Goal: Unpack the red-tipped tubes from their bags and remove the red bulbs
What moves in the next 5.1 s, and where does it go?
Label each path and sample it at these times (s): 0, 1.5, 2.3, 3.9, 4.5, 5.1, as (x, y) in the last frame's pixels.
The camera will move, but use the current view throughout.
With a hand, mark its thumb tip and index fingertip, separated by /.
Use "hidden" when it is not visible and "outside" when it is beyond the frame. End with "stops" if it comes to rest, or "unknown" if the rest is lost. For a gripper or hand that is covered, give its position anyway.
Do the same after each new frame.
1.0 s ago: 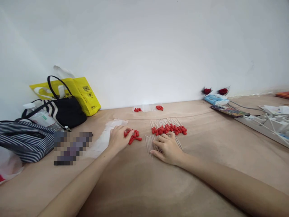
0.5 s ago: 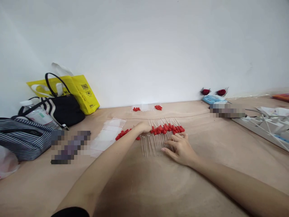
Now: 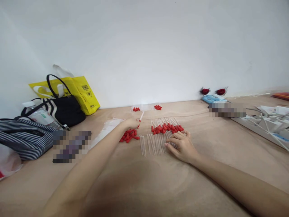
red rubber bulb: hidden (148, 149) (117, 129) hidden hidden hidden
clear glass tube: hidden (153, 149) (156, 138) hidden hidden hidden
red rubber bulb: hidden (152, 129) (152, 129) (140, 125) (146, 144) (147, 148)
clear glass tube: hidden (151, 122) (151, 122) (146, 117) (151, 144) (152, 148)
right hand: (167, 143)/(166, 143) (157, 149)/(153, 149) (156, 137)/(155, 139) (172, 140)/(170, 139) (155, 145)/(150, 143) (156, 148)/(152, 149)

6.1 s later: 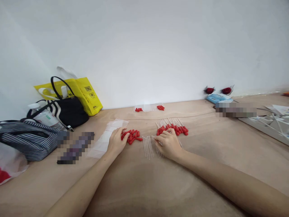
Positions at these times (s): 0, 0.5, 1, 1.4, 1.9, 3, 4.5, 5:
red rubber bulb: hidden hidden (158, 132) (160, 132) (146, 139) (150, 153) (134, 131) hidden
clear glass tube: hidden hidden (157, 125) (156, 127) (153, 131) (156, 152) (155, 146) hidden
left hand: (127, 133)/(127, 130) (131, 135)/(129, 135) (154, 132)/(150, 133) (167, 128)/(158, 133) (147, 139)/(143, 141) (149, 153)/(152, 155) (140, 130)/(138, 131) (161, 129)/(160, 133)
right hand: (157, 139)/(155, 142) (145, 154)/(152, 148) (164, 148)/(166, 150) (174, 142)/(178, 148) (171, 143)/(169, 133) (161, 152)/(160, 154) (151, 152)/(153, 147) (172, 142)/(171, 143)

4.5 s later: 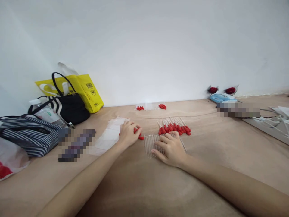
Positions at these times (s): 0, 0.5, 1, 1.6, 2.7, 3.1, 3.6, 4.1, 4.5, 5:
red rubber bulb: (160, 132) (161, 131) (145, 136) (150, 148) (151, 153) (150, 153) (129, 129) hidden hidden hidden
clear glass tube: (158, 125) (156, 127) (153, 129) (155, 148) (157, 153) (156, 153) (165, 137) (156, 146) hidden hidden
left hand: (141, 128)/(140, 130) (163, 128)/(162, 132) (146, 136)/(144, 139) (150, 150)/(150, 149) (149, 152)/(150, 154) (147, 151)/(148, 152) (130, 129)/(134, 124) (139, 130)/(141, 129) (150, 158)/(155, 141) (158, 158)/(165, 146)
right hand: (153, 151)/(155, 146) (174, 142)/(174, 143) (172, 145)/(168, 135) (158, 149)/(155, 148) (161, 155)/(159, 155) (163, 154)/(161, 154) (168, 140)/(163, 136) (154, 144)/(157, 146) (151, 149)/(156, 144) (164, 129)/(168, 130)

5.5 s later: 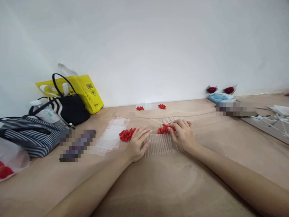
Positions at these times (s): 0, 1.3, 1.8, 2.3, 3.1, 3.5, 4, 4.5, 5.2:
red rubber bulb: (172, 127) (169, 150) (178, 143) (191, 130) (184, 137) stops
clear glass tube: (164, 125) (163, 150) (158, 144) (150, 127) (148, 136) hidden hidden hidden hidden
red rubber bulb: hidden hidden hidden hidden (174, 126) (173, 125) (171, 131) (169, 146) (166, 149)
clear glass tube: hidden hidden hidden hidden hidden (168, 120) (163, 126) (161, 145) (161, 150)
left hand: (148, 142)/(152, 131) (160, 148)/(161, 150) (155, 144)/(157, 146) (150, 130)/(151, 128) (149, 135)/(147, 134) (154, 158)/(153, 141) (150, 146)/(149, 134) (160, 145)/(162, 145) (161, 150)/(164, 151)
right hand: (170, 129)/(170, 128) (172, 151)/(170, 151) (179, 145)/(175, 145) (191, 132)/(192, 133) (187, 129)/(190, 133) (167, 125)/(173, 131) (174, 133)/(177, 137) (169, 148)/(169, 144) (168, 150)/(167, 149)

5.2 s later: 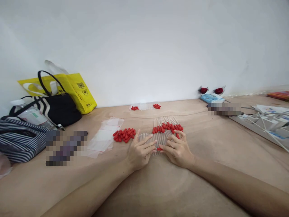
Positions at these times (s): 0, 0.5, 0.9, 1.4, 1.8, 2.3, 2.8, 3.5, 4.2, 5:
red rubber bulb: (159, 149) (176, 139) (182, 131) (181, 135) hidden hidden hidden hidden hidden (181, 135)
clear glass tube: (154, 149) (141, 135) (136, 129) (142, 135) hidden hidden hidden hidden hidden hidden
red rubber bulb: hidden hidden hidden hidden (164, 126) (164, 126) (170, 143) (160, 150) (176, 131) (188, 130)
clear glass tube: hidden hidden hidden hidden hidden (160, 121) (157, 144) (155, 149) (142, 133) (148, 136)
left hand: (155, 149)/(158, 150) (143, 141)/(147, 141) (137, 130)/(139, 133) (144, 136)/(142, 132) (146, 144)/(146, 135) (147, 157)/(153, 140) (148, 148)/(151, 138) (155, 150)/(158, 149) (141, 134)/(144, 133) (150, 137)/(148, 133)
right hand: (162, 150)/(161, 148) (175, 142)/(171, 142) (182, 131)/(183, 131) (182, 131)/(183, 131) (169, 130)/(173, 133) (162, 128)/(166, 132) (171, 145)/(172, 145) (161, 151)/(159, 149) (176, 131)/(174, 130) (183, 130)/(185, 134)

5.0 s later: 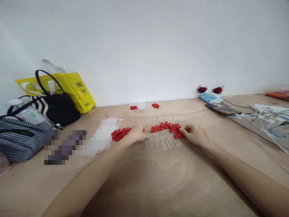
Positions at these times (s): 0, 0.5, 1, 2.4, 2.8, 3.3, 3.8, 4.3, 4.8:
red rubber bulb: hidden (176, 127) (167, 137) (170, 132) (170, 133) (169, 136) (169, 136) (169, 135) (184, 129)
clear glass tube: hidden (171, 121) (158, 136) (139, 133) (142, 131) (142, 137) hidden hidden hidden
left hand: (148, 137)/(146, 133) (136, 138)/(137, 135) (141, 141)/(138, 130) (137, 135)/(139, 137) (142, 131)/(141, 137) (141, 135)/(141, 136) (140, 132)/(140, 130) (135, 142)/(136, 140) (136, 139)/(137, 137)
right hand: (181, 129)/(183, 133) (175, 126)/(177, 128) (169, 137)/(168, 137) (170, 134)/(169, 133) (170, 133)/(173, 132) (188, 125)/(186, 125) (181, 129)/(181, 129) (169, 135)/(173, 137) (185, 131)/(188, 134)

